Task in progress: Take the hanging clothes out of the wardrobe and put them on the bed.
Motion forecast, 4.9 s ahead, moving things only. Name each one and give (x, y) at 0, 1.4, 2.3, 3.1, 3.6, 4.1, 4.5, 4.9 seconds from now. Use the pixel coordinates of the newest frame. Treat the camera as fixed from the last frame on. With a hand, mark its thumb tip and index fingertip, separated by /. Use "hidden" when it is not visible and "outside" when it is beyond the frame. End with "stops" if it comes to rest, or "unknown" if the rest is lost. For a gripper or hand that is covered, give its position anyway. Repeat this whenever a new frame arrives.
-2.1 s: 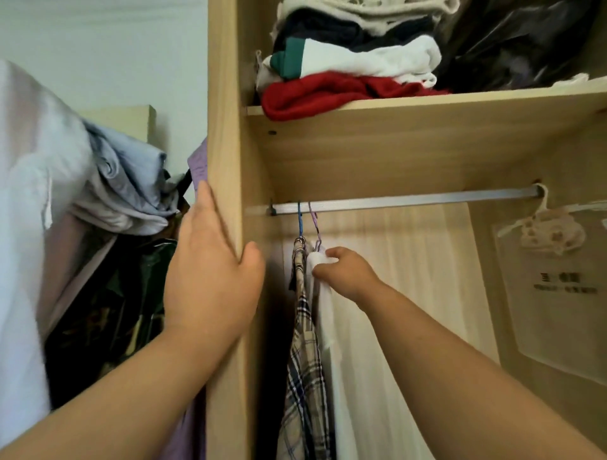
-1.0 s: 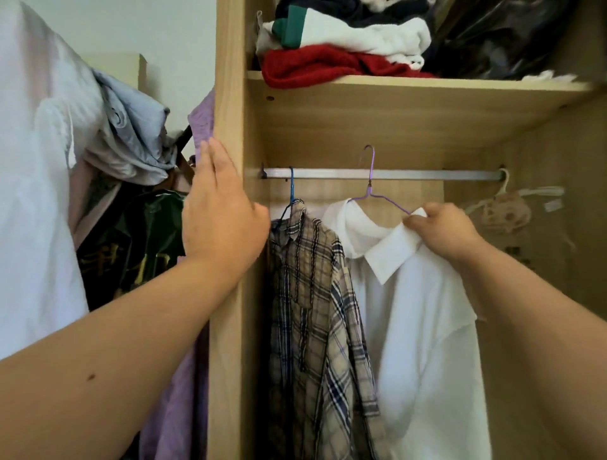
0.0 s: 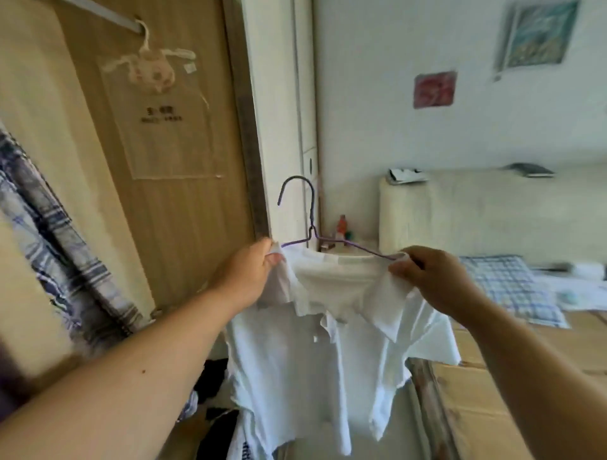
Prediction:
white polo shirt on purple hanger: (327, 346) outside outside hidden hidden hidden hidden hidden
plaid shirt on blue hanger: (57, 261) (57, 261) (57, 261) (57, 261) (57, 261) outside outside (77, 149)
left hand: (278, 250)/(273, 255) outside outside (167, 216)/(142, 129) unknown

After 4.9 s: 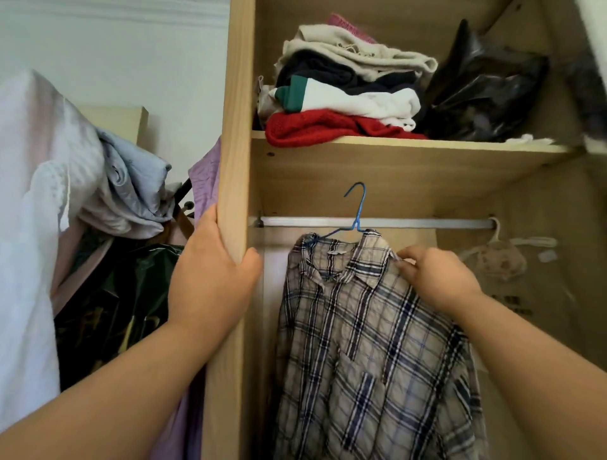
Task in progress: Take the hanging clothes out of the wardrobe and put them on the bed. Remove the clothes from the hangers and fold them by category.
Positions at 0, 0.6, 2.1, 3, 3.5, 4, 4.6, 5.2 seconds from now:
plaid shirt on blue hanger: (375, 360) outside hidden hidden hidden hidden hidden hidden
left hand: (254, 247)/(223, 200) (430, 401)/(404, 339) unknown
right hand: (395, 258)/(395, 254) outside unknown

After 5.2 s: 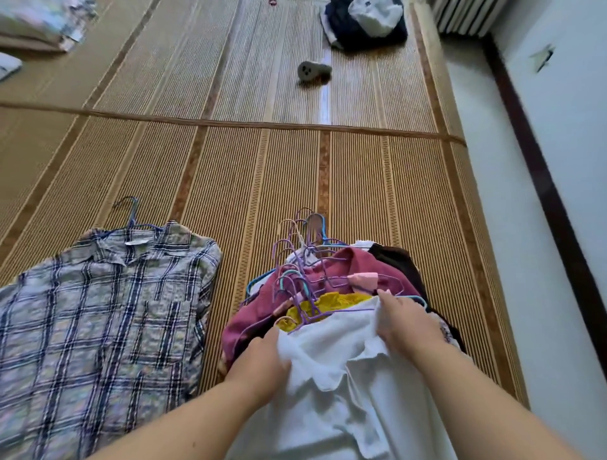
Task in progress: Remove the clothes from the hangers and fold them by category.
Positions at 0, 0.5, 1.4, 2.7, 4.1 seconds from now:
white polo shirt on purple hanger: (346, 398) (322, 435) hidden outside outside
left hand: (286, 355)/(284, 330) (234, 340)/(235, 346) unknown
right hand: (385, 315)/(380, 293) (379, 334)/(350, 313) unknown

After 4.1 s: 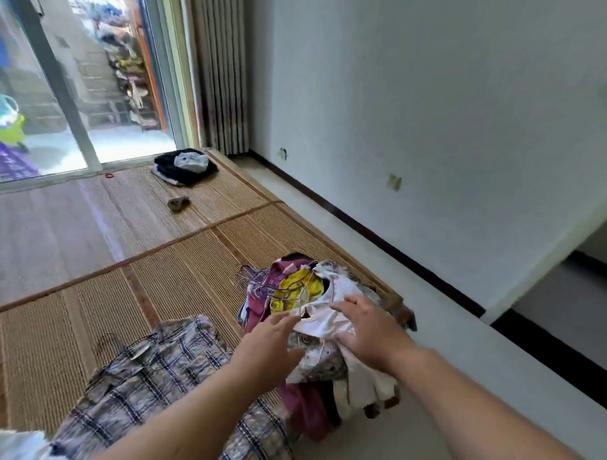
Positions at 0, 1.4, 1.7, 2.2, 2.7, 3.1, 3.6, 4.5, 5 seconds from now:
white lettered tank top on pink hanger: (340, 327) (346, 297) (340, 305) (344, 296) (347, 270) (299, 379) outside hidden hidden
left hand: (305, 344)/(302, 307) (317, 306)/(305, 300) (300, 314)/(279, 308) (297, 309)/(289, 310) (276, 292)/(285, 300) outside unknown
right hand: (332, 330)/(327, 300) (329, 266)/(316, 262) (321, 271)/(310, 270) (322, 265)/(323, 264) (310, 236)/(303, 238) (224, 301)/(212, 313) outside outside outside

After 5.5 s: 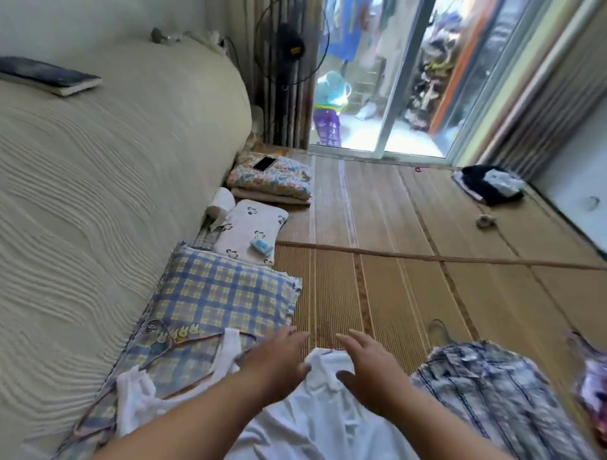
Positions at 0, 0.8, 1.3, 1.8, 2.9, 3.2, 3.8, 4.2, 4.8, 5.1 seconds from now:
left hand: (311, 357)/(310, 323) outside outside outside outside outside outside outside outside outside
right hand: (336, 365)/(334, 325) outside outside outside outside outside outside outside outside (504, 454)/outside

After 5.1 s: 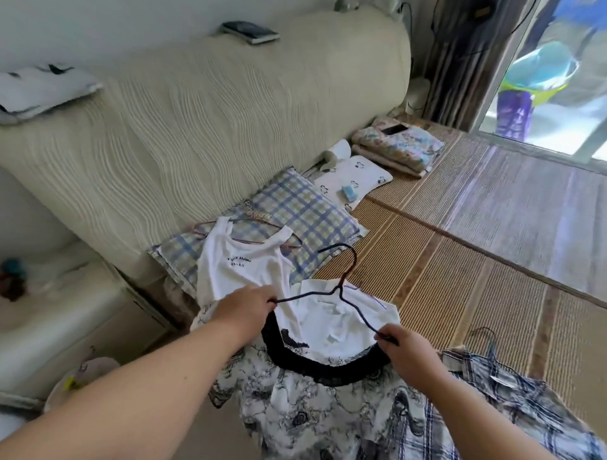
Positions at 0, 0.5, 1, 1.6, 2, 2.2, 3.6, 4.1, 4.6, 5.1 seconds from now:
gray patterned blouse with black collar on hanger: (313, 408) (336, 347) (332, 333) (353, 383) stops
left hand: (272, 297)/(273, 306) (325, 270)/(326, 275) (329, 280)/(337, 266) (458, 351)/(495, 325) outside unknown
right hand: (377, 339)/(372, 341) (393, 308)/(388, 310) (366, 307)/(372, 297) (487, 372)/(519, 349) outside unknown

